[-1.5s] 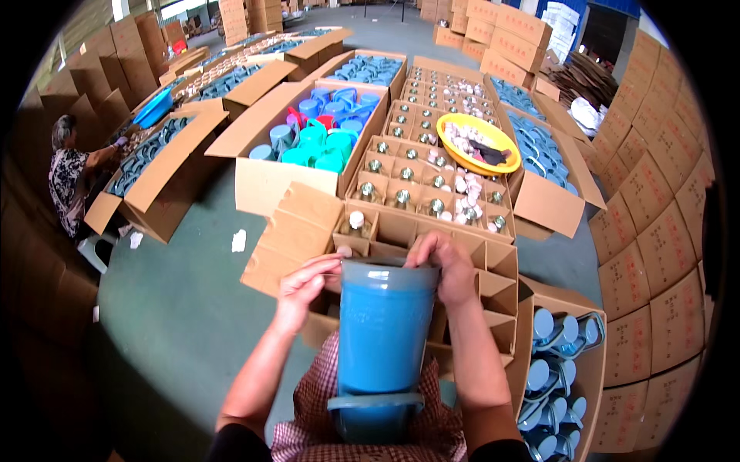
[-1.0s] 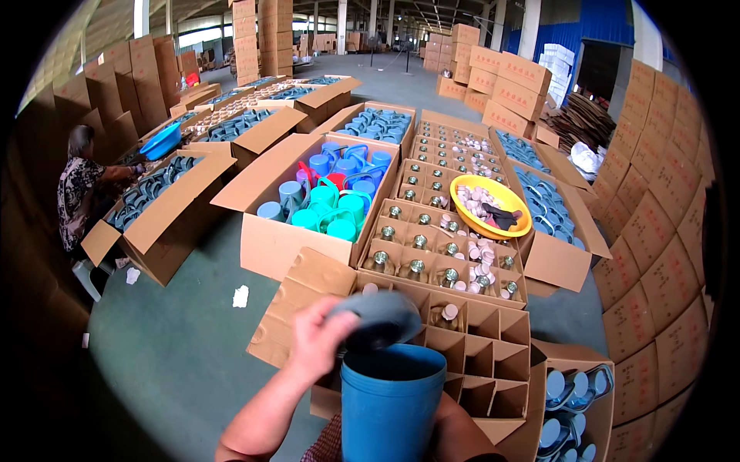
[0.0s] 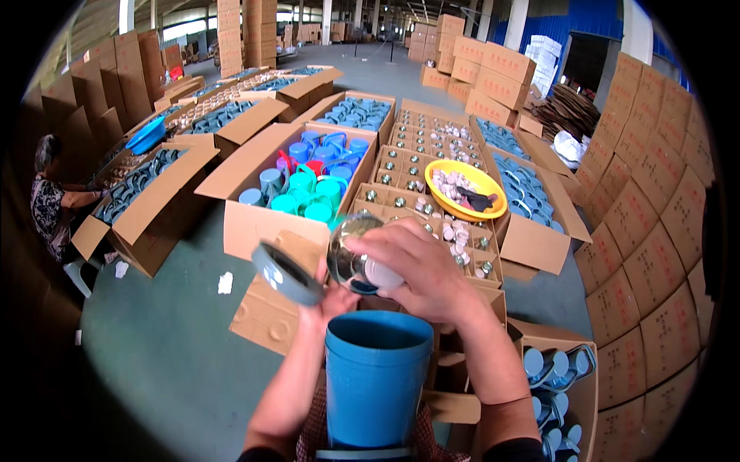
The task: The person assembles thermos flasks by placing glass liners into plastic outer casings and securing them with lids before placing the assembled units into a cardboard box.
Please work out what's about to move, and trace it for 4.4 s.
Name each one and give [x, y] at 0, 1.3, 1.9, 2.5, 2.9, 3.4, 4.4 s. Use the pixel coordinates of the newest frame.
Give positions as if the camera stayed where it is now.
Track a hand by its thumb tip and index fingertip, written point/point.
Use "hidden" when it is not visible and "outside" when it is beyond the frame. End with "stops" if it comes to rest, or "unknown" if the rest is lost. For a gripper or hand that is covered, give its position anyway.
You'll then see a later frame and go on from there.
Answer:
blue plastic thermos casing: [377, 383] [395, 404] [397, 419] [397, 426] [381, 411] [385, 398] [389, 411]
round gray screw lid: [287, 274] [427, 325] [439, 344] [439, 345] [421, 345] [420, 339] [451, 341]
left hand: [318, 264]/[343, 255] [419, 366]/[417, 305] [421, 373]/[433, 336] [425, 416]/[436, 343] [414, 385]/[408, 346] [377, 335]/[381, 331] [463, 348]/[457, 328]
right hand: [383, 292]/[356, 239] [487, 313]/[456, 289] [504, 343]/[470, 334] [506, 365]/[471, 343] [470, 336]/[452, 345] [498, 341]/[451, 305] [484, 299]/[453, 304]

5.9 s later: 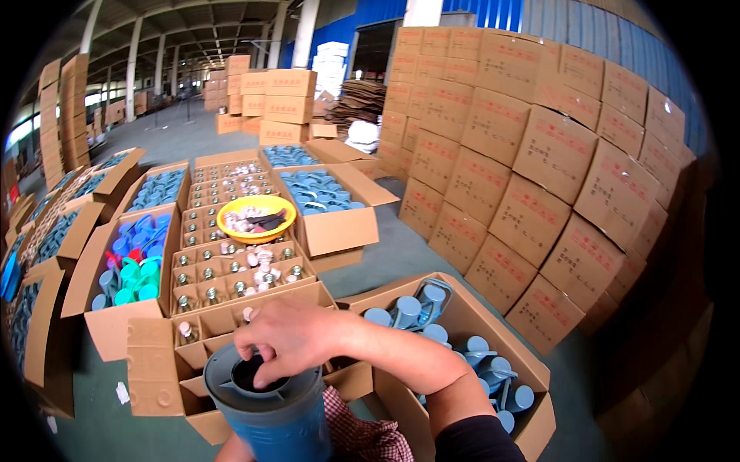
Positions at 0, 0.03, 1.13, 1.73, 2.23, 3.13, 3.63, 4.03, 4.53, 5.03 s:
blue plastic thermos casing: [281, 430] [283, 427] [272, 406] [451, 331] [468, 324] [454, 324] stops
blue plastic thermos casing: [405, 312] [405, 312] [405, 312] [405, 312] [405, 312] [405, 312] [417, 290] [371, 344] [277, 384] [278, 380]
round gray screw lid: [261, 375] [265, 372] [226, 339] [409, 288] hidden hidden hidden hidden hidden hidden
round gray screw lid: hidden hidden hidden hidden hidden hidden hidden [299, 332] [271, 323] [260, 336]
left hand: [256, 375]/[274, 380] [256, 375]/[273, 381] [227, 408]/[234, 401] [327, 351]/[339, 352] [302, 381]/[309, 380] [284, 397]/[289, 395] [288, 389]/[294, 388] [292, 366]/[318, 372] [233, 369]/[251, 368] [239, 332]/[266, 325]
right hand: [269, 377]/[257, 354] [271, 372]/[264, 350] outside [520, 366]/[512, 369] [483, 319]/[491, 317] [429, 326]/[429, 323] [444, 281]/[444, 276] [444, 351]/[453, 347] [320, 452]/[320, 438] [251, 335]/[262, 341]

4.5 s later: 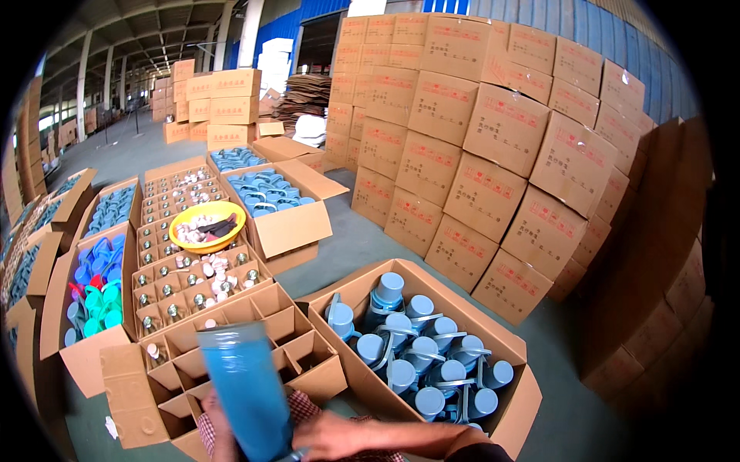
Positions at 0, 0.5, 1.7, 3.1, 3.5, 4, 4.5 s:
blue plastic thermos casing: [249, 395] [247, 392] [192, 395] [192, 395] [192, 395] [198, 399] [206, 403]
round gray screw lid: [231, 334] [219, 350] [158, 350] [108, 355] [117, 327] [184, 348] [185, 355]
silvery glass liner: [212, 325] [212, 325] [205, 331] [176, 357] [181, 360] hidden hidden
left hand: [205, 386]/[222, 382] [201, 348]/[228, 336] [163, 361]/[157, 343] [136, 346]/[144, 345] [94, 335]/[92, 326] [158, 365]/[172, 349] [210, 402]/[179, 365]
right hand: [305, 459]/[301, 445] [210, 350]/[223, 354] [202, 338]/[201, 328] [200, 346]/[174, 336] [209, 356]/[178, 358] [216, 308]/[196, 323] [202, 359]/[211, 343]

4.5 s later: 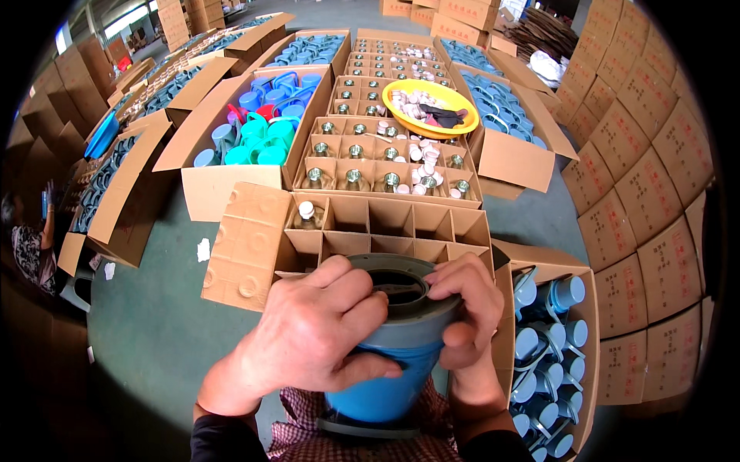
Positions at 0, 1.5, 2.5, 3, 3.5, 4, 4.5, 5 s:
blue plastic thermos casing: [384, 375] [382, 355] [421, 384] [338, 341] [471, 330] [556, 324] [541, 298] [533, 311]
round gray screw lid: [395, 296] [396, 281] [477, 312] [324, 250] [468, 221] [588, 271] [577, 271] hidden
left hand: [386, 369]/[378, 306] [380, 298]/[375, 282] [392, 340]/[395, 334] [300, 330]/[311, 321] [410, 298]/[427, 298] [526, 315]/[539, 323] [536, 305]/[548, 312] [522, 311]/[526, 320]
right hand: [443, 342]/[439, 291] [466, 239]/[410, 236] [473, 311]/[478, 286] [424, 420]/[422, 406] outside/[490, 454] [597, 341]/[590, 338] [555, 308]/[556, 303] [551, 295]/[544, 294]

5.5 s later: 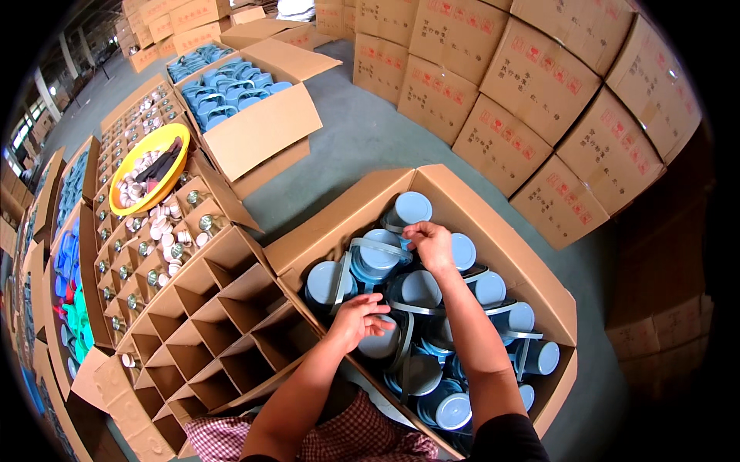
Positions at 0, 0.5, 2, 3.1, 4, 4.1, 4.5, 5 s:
blue plastic thermos casing: [408, 214] [415, 226] outside [220, 435] [220, 435] [220, 435] [220, 435] [246, 446]
round gray screw lid: hidden hidden [120, 460] [124, 408] hidden [78, 434] [97, 437] [113, 457]
silvery glass liner: [132, 362] [132, 362] [132, 362] [106, 373] [132, 446] [131, 442] [138, 445] hidden
left hand: [377, 302]/[381, 297] [366, 307]/[377, 299] outside/[112, 456] [125, 408]/[130, 392] [85, 455]/[87, 442] [76, 431]/[78, 414] [97, 456]/[76, 441] outside/[107, 459]
right hand: [410, 235]/[408, 226] [429, 219]/[439, 218] [99, 396]/[105, 406] [107, 364]/[84, 358] [126, 438]/[111, 425] [133, 442]/[122, 434] [103, 405]/[101, 387] [115, 434]/[121, 424]

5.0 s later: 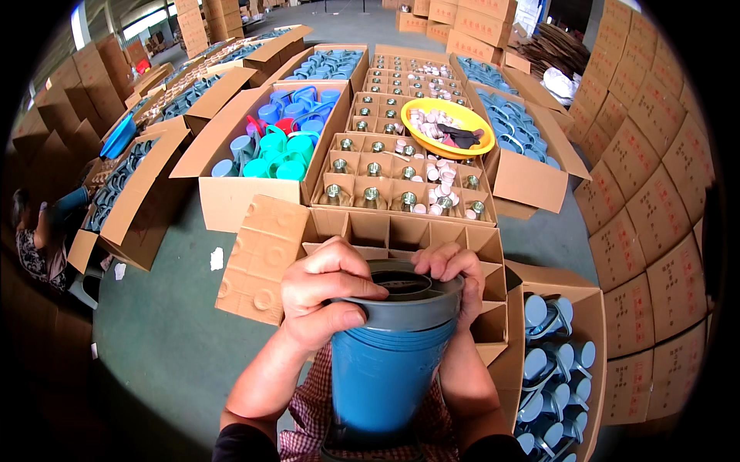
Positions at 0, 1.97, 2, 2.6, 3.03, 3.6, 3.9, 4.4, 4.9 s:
blue plastic thermos casing: [385, 372] [357, 349] [359, 347] [366, 335] [370, 337] [362, 361] [383, 359] [405, 363] [380, 415]
round gray screw lid: [397, 293] [368, 289] [374, 284] [307, 293] [307, 294] [369, 300] [355, 293] [441, 348] outside
left hand: [364, 323]/[378, 288] [379, 302]/[365, 281] [380, 302]/[366, 279] [370, 303]/[360, 279] [369, 310]/[363, 292] [374, 324]/[366, 297] [425, 310]/[420, 295] [374, 287]/[385, 281] [453, 332]/[464, 338]
right hand: [474, 282]/[441, 277] [385, 256]/[383, 272] [388, 253]/[385, 271] [383, 250]/[377, 270] [407, 243]/[394, 271] [409, 248]/[393, 277] [439, 260]/[392, 272] [490, 338]/[452, 339] outside

